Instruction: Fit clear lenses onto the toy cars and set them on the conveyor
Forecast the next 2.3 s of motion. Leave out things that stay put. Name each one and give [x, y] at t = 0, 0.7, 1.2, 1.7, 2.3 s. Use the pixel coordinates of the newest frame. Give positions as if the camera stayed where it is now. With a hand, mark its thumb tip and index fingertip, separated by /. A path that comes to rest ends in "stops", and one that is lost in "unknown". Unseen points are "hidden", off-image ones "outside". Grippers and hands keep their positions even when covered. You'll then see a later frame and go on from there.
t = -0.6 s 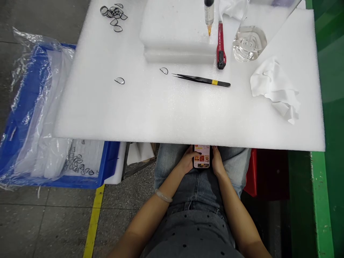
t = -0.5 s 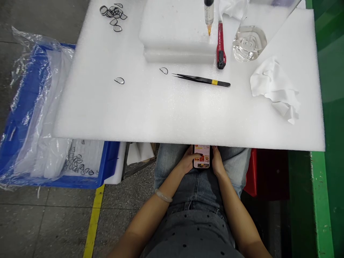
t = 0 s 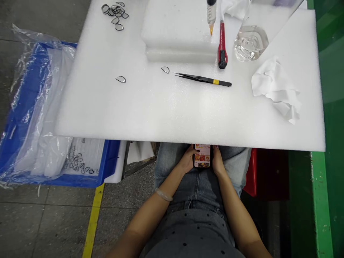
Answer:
right hand: [215, 143]/[204, 143] [215, 143]/[205, 142] [214, 144]/[204, 143] [204, 151]/[205, 144] [206, 153]/[205, 146]

